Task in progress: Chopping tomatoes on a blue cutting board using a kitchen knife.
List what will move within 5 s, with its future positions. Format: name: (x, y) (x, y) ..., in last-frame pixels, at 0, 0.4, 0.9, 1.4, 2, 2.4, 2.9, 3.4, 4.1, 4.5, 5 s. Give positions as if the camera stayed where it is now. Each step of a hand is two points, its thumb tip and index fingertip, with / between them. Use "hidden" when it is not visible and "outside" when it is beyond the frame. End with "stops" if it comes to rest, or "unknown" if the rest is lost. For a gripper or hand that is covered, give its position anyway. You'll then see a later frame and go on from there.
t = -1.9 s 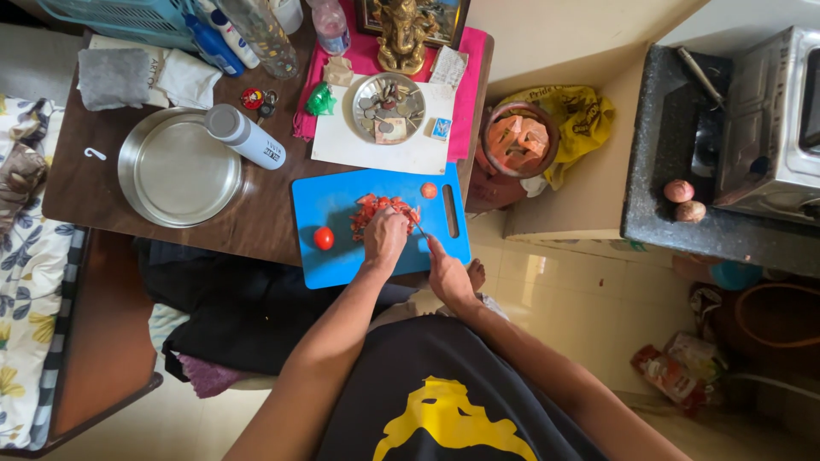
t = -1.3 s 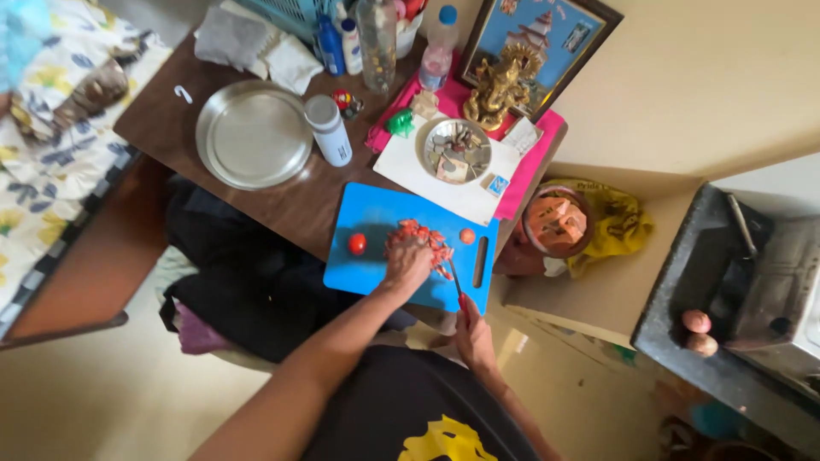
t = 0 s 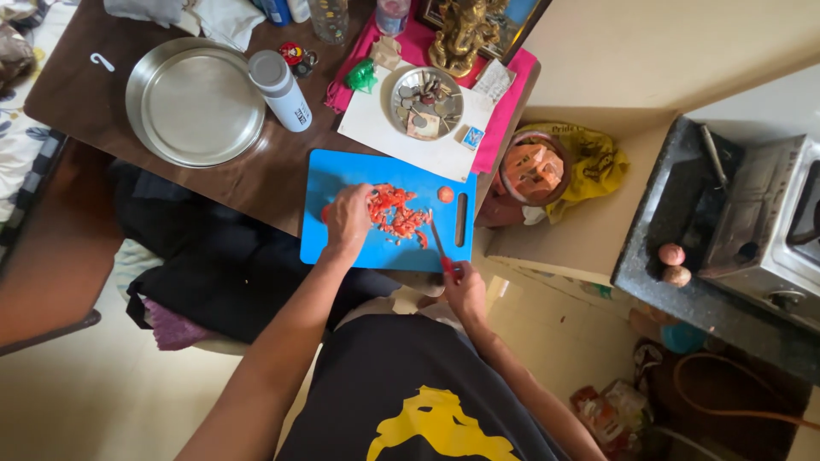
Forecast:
red-handled kitchen knife: (442, 254) (401, 232) (419, 240) (418, 243) (418, 238) (407, 239) (396, 247) (398, 233) (401, 252) (390, 253) (404, 221)
red tomato: (328, 214) (328, 214) (328, 214) (323, 218) (316, 223) (316, 227) (328, 230) stops
pile of chopped tomato: (396, 213) (392, 211) (392, 215) (388, 218) (386, 217) (378, 218) (372, 217) (355, 213) stops
left hand: (368, 197)/(371, 192) (373, 206)/(373, 204) (381, 214)/(375, 205) (362, 214)/(355, 203) (327, 227)/(318, 206) (325, 231)/(313, 212) (341, 233)/(327, 217) stops
right hand: (447, 271)/(453, 265) (402, 248)/(409, 243) (429, 252)/(429, 247) (426, 254)/(431, 246) (418, 251)/(426, 245) (406, 250)/(412, 242) (399, 259)/(407, 254) (404, 245)/(406, 234) (399, 259)/(409, 255) (392, 269)/(400, 261) (404, 230)/(412, 227)

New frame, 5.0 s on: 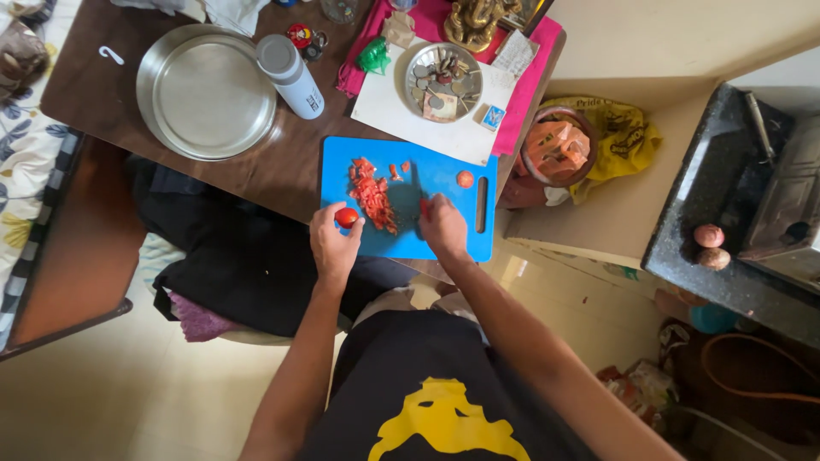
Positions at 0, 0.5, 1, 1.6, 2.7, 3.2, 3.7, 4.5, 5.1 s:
red-handled kitchen knife: (423, 201) (428, 212) (408, 182) (444, 235) (439, 253) (420, 219) (395, 149) (491, 173) (473, 187)
blue cutting board: (409, 200) (409, 200) (409, 200) (409, 200) (409, 200) (409, 200) (409, 200) (421, 168) (407, 175)
red tomato: (346, 218) (341, 217) (340, 218) (346, 216) (346, 216) (345, 213) (351, 191) (348, 184) (330, 200)
pile of chopped tomato: (372, 195) (373, 190) (365, 178) (364, 178) (364, 178) (364, 178) (385, 118) (383, 180) (383, 180)
left hand: (362, 221)/(343, 205) (357, 218)/(337, 203) (357, 218)/(337, 205) (359, 218)/(339, 204) (362, 222)/(344, 205) (360, 217)/(343, 201) (369, 194)/(350, 175) (355, 179)/(344, 169) (339, 197)/(331, 184)
right hand: (423, 210)/(431, 207) (433, 217)/(432, 210) (422, 183)/(410, 182) (455, 237)/(449, 234) (438, 266)/(448, 262) (423, 227)/(431, 229) (396, 163)/(401, 153) (497, 180)/(502, 174) (478, 200)/(481, 193)

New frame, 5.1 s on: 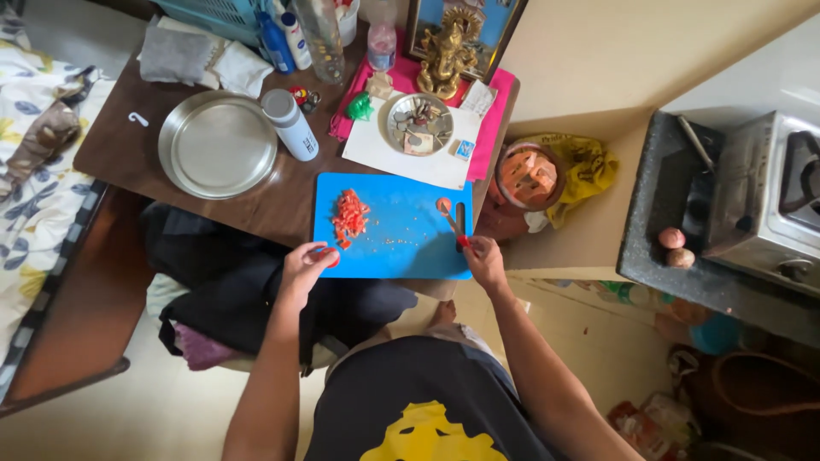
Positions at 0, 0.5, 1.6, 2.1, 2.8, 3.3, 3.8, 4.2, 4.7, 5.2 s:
red-handled kitchen knife: (459, 234) (433, 255) (403, 273) (404, 275) (402, 273) (404, 276) (408, 269) (407, 267) (414, 267) (419, 249)
blue cutting board: (393, 228) (378, 247) stops
red tomato: (325, 256) (324, 264) (373, 256) stops
round tomato end slice: hidden hidden hidden hidden hidden hidden (385, 247) (390, 241) (390, 241) (406, 222)
left hand: (333, 253)/(326, 242) (340, 261)/(325, 257) (376, 265)/(369, 246) stops
right hand: (465, 246)/(467, 240) (433, 267)/(438, 254) (409, 283)/(406, 273) (413, 285)/(410, 275) (409, 284)/(407, 273) (408, 283)/(405, 273) (415, 279)/(410, 270) (415, 275)/(412, 270) (419, 275)/(423, 270) (418, 258)/(423, 253)

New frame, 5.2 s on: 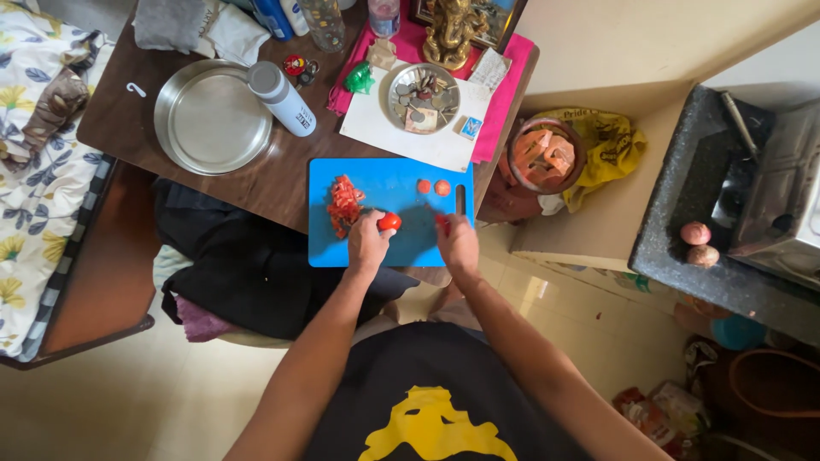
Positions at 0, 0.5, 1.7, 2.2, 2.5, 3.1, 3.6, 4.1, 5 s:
red-handled kitchen knife: (437, 216) (416, 231) (416, 237) (402, 227) (416, 238) (401, 227) (432, 243) (417, 237) (416, 237)
round tomato end slice: (424, 187) (438, 177) stops
right hand: (435, 226)/(440, 220) (427, 246)/(426, 239) (423, 248)/(420, 237) (412, 239)/(406, 231) (425, 253)/(420, 242) (408, 239)/(404, 231) (437, 255)/(437, 245) (422, 249)/(421, 237) (422, 251)/(419, 240)

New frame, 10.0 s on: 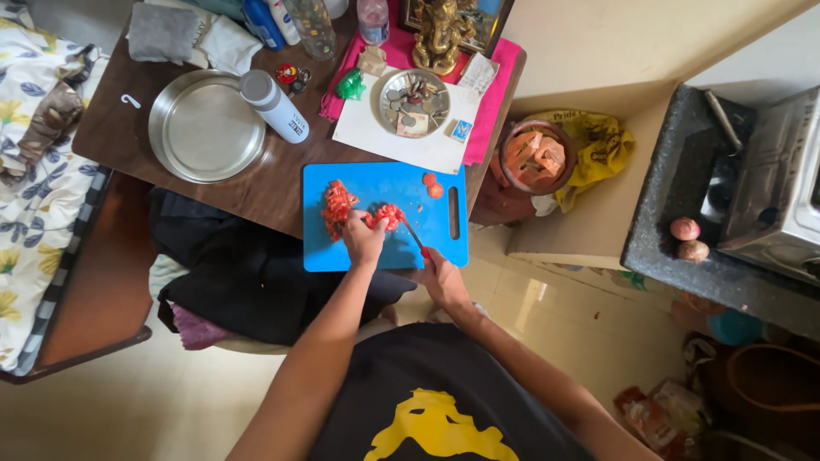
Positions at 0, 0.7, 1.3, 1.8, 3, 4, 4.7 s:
red-handled kitchen knife: (420, 246) (411, 241) (411, 241) (406, 235) (415, 242) (421, 247) (431, 242)
red tomato: (387, 216) (390, 215) (391, 214) (389, 214) (390, 212) (390, 206) (386, 197)
left hand: (385, 219)/(368, 216) (388, 223)/(383, 222) (387, 222)/(381, 218) (387, 221)/(378, 218) (388, 229)/(385, 220) (396, 221)/(393, 224) (380, 194)/(377, 188)
right hand: (425, 258)/(423, 247) (419, 255)/(417, 242) (418, 253)/(415, 241) (415, 248)/(410, 236) (421, 256)/(418, 248) (427, 260)/(424, 248) (435, 257)/(435, 245)

